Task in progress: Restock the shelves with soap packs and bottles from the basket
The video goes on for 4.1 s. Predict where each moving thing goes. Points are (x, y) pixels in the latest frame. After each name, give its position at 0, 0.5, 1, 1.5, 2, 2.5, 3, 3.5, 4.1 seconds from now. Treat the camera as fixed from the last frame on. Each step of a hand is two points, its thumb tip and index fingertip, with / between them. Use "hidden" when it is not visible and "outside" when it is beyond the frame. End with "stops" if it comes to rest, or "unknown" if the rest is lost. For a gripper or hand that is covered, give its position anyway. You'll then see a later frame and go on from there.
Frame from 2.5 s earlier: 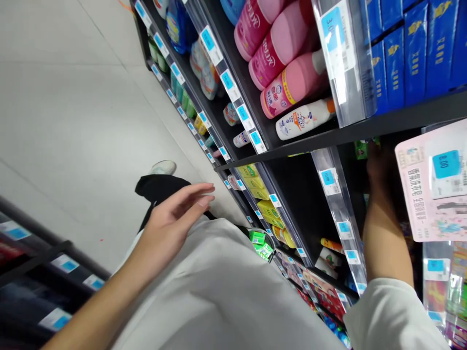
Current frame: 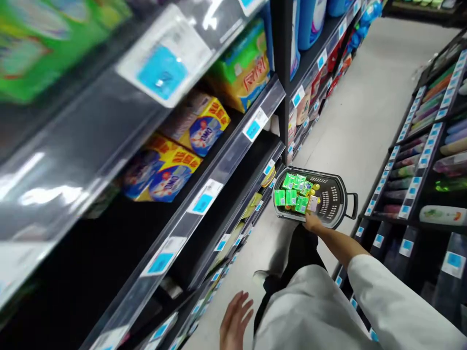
pair of green soap packs: (301, 203) (299, 203) (301, 204) (269, 269) outside outside outside (186, 349) outside
right hand: (302, 222)/(304, 216) (300, 213)/(299, 197) (301, 213)/(308, 198) (278, 271)/(274, 240) (256, 321)/(223, 323) (232, 342)/(208, 319) (202, 347)/(195, 311) (216, 339)/(197, 289) outside/(130, 327)

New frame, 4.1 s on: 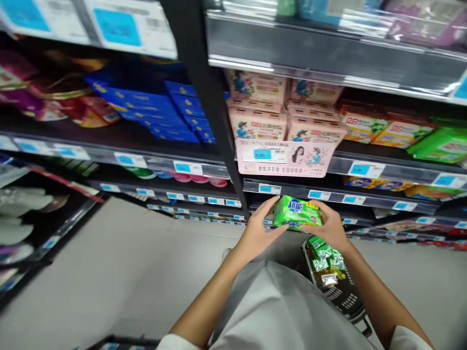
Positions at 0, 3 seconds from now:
left hand: (286, 226)/(280, 199) (244, 243)/(248, 237)
right hand: (300, 226)/(306, 204) (268, 164)/(271, 166)

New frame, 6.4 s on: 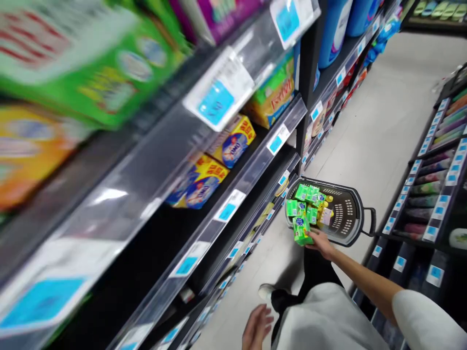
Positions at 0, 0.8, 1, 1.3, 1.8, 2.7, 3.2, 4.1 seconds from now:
green soap pack: (301, 229) outside outside outside outside outside (137, 313) (67, 349)
left hand: (261, 307)/(265, 306) outside/(219, 341) outside/(213, 347) outside outside outside unknown
right hand: (303, 229)/(303, 229) outside outside outside/(212, 332) outside/(212, 314) outside/(188, 317) outside/(149, 262) outside/(57, 316)

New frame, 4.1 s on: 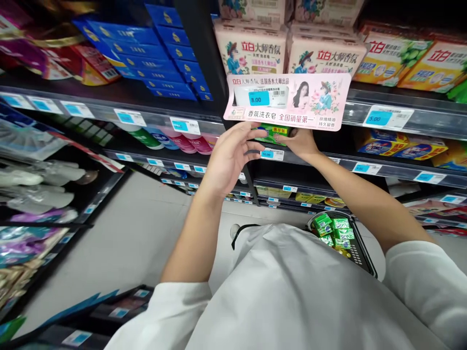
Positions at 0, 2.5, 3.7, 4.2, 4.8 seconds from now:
green soap pack: (274, 133) (251, 120) hidden hidden hidden
pair of green soap packs: hidden hidden (324, 225) (321, 223) (371, 239)
left hand: (253, 120)/(262, 124) (270, 172)/(273, 172) unknown
right hand: (272, 136)/(283, 121) (258, 129)/(264, 121) (318, 232)/(323, 223) (314, 225)/(321, 216) (387, 251)/(367, 236)

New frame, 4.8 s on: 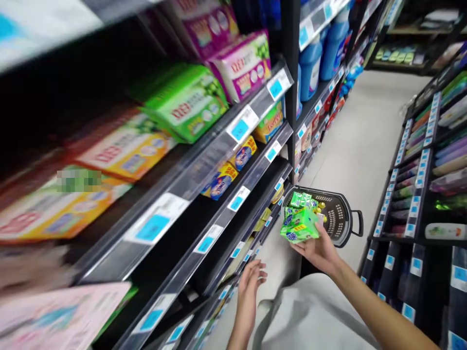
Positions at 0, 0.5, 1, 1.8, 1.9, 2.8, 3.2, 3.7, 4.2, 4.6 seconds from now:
pair of green soap packs: (300, 225) (265, 279) (243, 286) (211, 345) outside (131, 332) (102, 347) (122, 305) (132, 289) (133, 287)
left hand: (257, 264)/(260, 260) (233, 308)/(224, 275) (216, 321)/(213, 273) outside outside outside outside outside (138, 346)/(110, 338) (145, 342)/(122, 332)
right hand: (312, 221)/(298, 221) (281, 264)/(253, 265) (254, 277)/(230, 282) (231, 305)/(229, 286) (217, 312)/(218, 284) (145, 339)/(145, 295) outside/(81, 308) (112, 316)/(91, 280) (121, 301)/(116, 261) (120, 300)/(111, 262)

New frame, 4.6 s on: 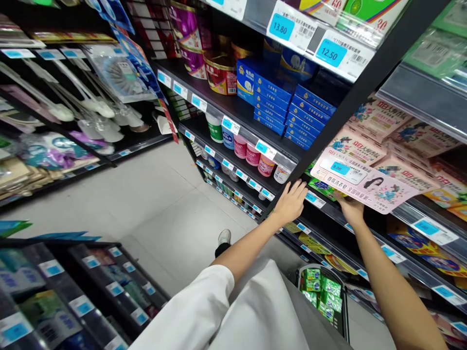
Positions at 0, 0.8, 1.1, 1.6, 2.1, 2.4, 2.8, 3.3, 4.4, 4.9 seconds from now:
pair of green soap packs: (326, 190) (342, 200) (343, 200) (342, 201) (342, 201) (342, 200) (342, 201) (343, 200) (342, 202) (353, 231)
left hand: (302, 202)/(308, 190) (303, 202)/(311, 186) (304, 202)/(314, 189) (303, 204)/(313, 191) (317, 185)/(320, 183) (318, 185)/(319, 183) (320, 186)/(321, 183) (320, 186)/(321, 183) (317, 188)/(321, 182) (326, 213)/(331, 202)
right hand: (333, 192)/(344, 180) (349, 207)/(362, 194) (348, 204)/(361, 192) (346, 207)/(362, 190) (346, 207)/(360, 191) (345, 207)/(360, 190) (344, 207)/(359, 191) (346, 208)/(361, 191) (350, 207)/(359, 194) (352, 244)/(363, 235)

